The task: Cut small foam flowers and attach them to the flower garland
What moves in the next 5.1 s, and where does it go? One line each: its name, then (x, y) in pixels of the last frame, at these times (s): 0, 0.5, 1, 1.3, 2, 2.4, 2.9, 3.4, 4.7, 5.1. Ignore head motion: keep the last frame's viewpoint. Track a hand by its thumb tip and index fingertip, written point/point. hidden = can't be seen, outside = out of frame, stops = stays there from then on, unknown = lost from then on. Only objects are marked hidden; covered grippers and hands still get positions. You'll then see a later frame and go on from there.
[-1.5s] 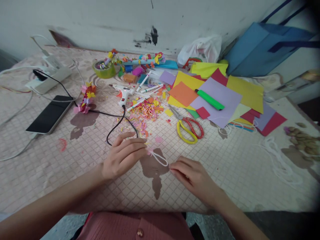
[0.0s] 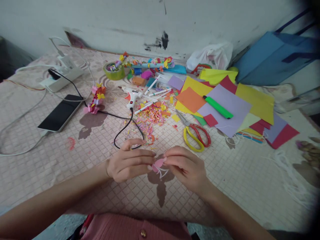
pink foam charm with white cord loop and orange tassel: (157, 169) (158, 171) (158, 170) (158, 170) (158, 171) (157, 171) (158, 171) (159, 171) (160, 153) (162, 151)
left hand: (143, 170)/(149, 177) (144, 172)/(148, 177) (143, 171)/(150, 173) (143, 171)/(151, 172) (147, 170)/(153, 171) (148, 170)/(154, 170) (150, 170)/(154, 172) (150, 172)/(154, 172) (162, 156)/(158, 156) (165, 153)/(161, 154)
right hand: (167, 163)/(162, 165) (166, 169)/(158, 169) (165, 168)/(158, 168) (166, 169)/(158, 169) (164, 171)/(158, 171) (165, 171)/(158, 171) (167, 157)/(162, 163) (156, 168)/(161, 171) (179, 144)/(179, 145) (172, 152)/(170, 158)

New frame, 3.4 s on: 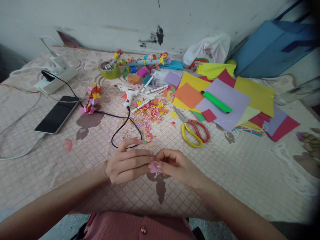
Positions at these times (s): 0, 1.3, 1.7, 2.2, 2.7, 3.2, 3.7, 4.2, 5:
pink foam charm with white cord loop and orange tassel: (155, 169) (157, 151) (159, 148) (161, 153) (161, 154) (160, 155) (161, 155) (161, 156) (160, 153)
left hand: (146, 170)/(151, 170) (159, 153)/(156, 153) (162, 150)/(158, 151) (163, 154)/(162, 154) (162, 152)/(159, 157) (162, 152)/(158, 157) (164, 154)/(161, 160) (163, 152)/(160, 160) (163, 156)/(158, 161)
right hand: (152, 165)/(158, 168) (176, 141)/(176, 141) (169, 149)/(168, 155) (164, 151)/(166, 158) (170, 149)/(167, 160) (163, 153)/(164, 159) (163, 153)/(164, 159) (161, 154)/(164, 161) (161, 156)/(162, 162)

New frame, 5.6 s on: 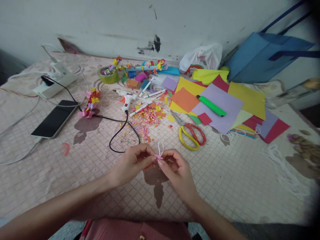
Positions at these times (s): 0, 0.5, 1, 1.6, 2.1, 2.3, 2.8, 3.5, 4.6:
pink foam charm with white cord loop and orange tassel: (159, 157) (159, 157) (159, 155) (157, 158) (154, 153) (153, 152) (151, 148) (152, 146) (143, 148)
left hand: (158, 158)/(157, 160) (157, 159)/(158, 162) (157, 160)/(156, 163) (158, 158)/(154, 161) (154, 153)/(151, 156) (155, 155)/(151, 155) (154, 149)/(150, 153) (152, 147)/(150, 154) (143, 151)/(141, 151)
right hand: (160, 161)/(160, 161) (159, 160)/(161, 160) (159, 158)/(162, 158) (166, 143)/(168, 146) (166, 136)/(168, 140) (163, 134)/(166, 138) (159, 145)/(158, 154) (155, 147)/(156, 153) (151, 134)/(148, 134)

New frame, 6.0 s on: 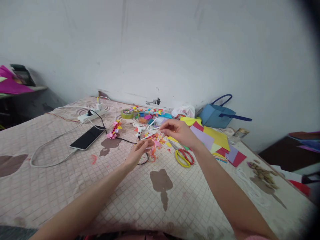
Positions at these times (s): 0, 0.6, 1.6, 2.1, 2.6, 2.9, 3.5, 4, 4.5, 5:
pink foam charm with white cord loop and orange tassel: (158, 143) (153, 148) (155, 153) (156, 149) (153, 150) (154, 151) (156, 152) (156, 151) (155, 148) (154, 149)
left hand: (148, 142)/(152, 141) (156, 152)/(154, 152) (159, 157)/(158, 151) (151, 144)/(155, 150) (153, 148)/(154, 151) (154, 151)/(154, 150) (156, 153)/(155, 152) (156, 154)/(153, 153) (155, 152)/(154, 151) (155, 151)/(153, 153)
right hand: (162, 131)/(159, 132) (157, 139)/(155, 141) (160, 142)/(158, 142) (161, 139)/(158, 139) (166, 142)/(162, 147) (168, 145)/(166, 151) (169, 149)/(167, 149) (169, 144)/(168, 143) (165, 139)/(163, 138) (163, 138)/(162, 137)

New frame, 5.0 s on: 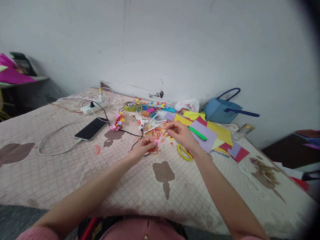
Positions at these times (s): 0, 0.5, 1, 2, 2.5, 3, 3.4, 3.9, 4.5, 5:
pink foam charm with white cord loop and orange tassel: (158, 141) (157, 141) (158, 143) (158, 142) (156, 145) (157, 145) (157, 144) (157, 144) (157, 148) (157, 149)
left hand: (158, 143)/(156, 145) (157, 142)/(155, 145) (160, 145)/(157, 147) (159, 144)/(156, 147) (160, 146)/(156, 148) (161, 147)/(156, 149) (159, 145)/(158, 148) (159, 145)/(158, 148) (159, 148)/(157, 151) (159, 150)/(157, 153)
right hand: (167, 131)/(166, 130) (163, 143)/(160, 145) (159, 143)/(160, 144) (166, 131)/(168, 133) (165, 135)/(165, 137) (169, 138)/(171, 138) (169, 138)/(170, 139) (169, 139)/(170, 140) (163, 144)/(163, 143) (159, 148)/(158, 148)

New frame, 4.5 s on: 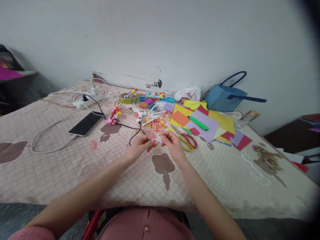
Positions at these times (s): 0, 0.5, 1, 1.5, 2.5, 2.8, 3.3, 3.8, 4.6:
pink foam charm with white cord loop and orange tassel: (155, 141) (155, 141) (154, 142) (155, 143) (154, 143) (154, 143) (154, 144) (154, 144) (129, 134)
left hand: (157, 140)/(156, 144) (157, 143)/(155, 146) (157, 143)/(155, 146) (157, 143)/(155, 146) (157, 142)/(155, 146) (157, 142)/(154, 145) (157, 142)/(154, 145) (155, 143)/(153, 147) (130, 131)/(129, 135)
right hand: (161, 136)/(161, 136) (157, 141)/(156, 141) (155, 141)/(157, 142) (157, 139)/(157, 140) (158, 140)/(157, 142) (159, 142)/(159, 144) (165, 140)/(165, 143) (160, 142)/(162, 140) (133, 139)/(132, 140)

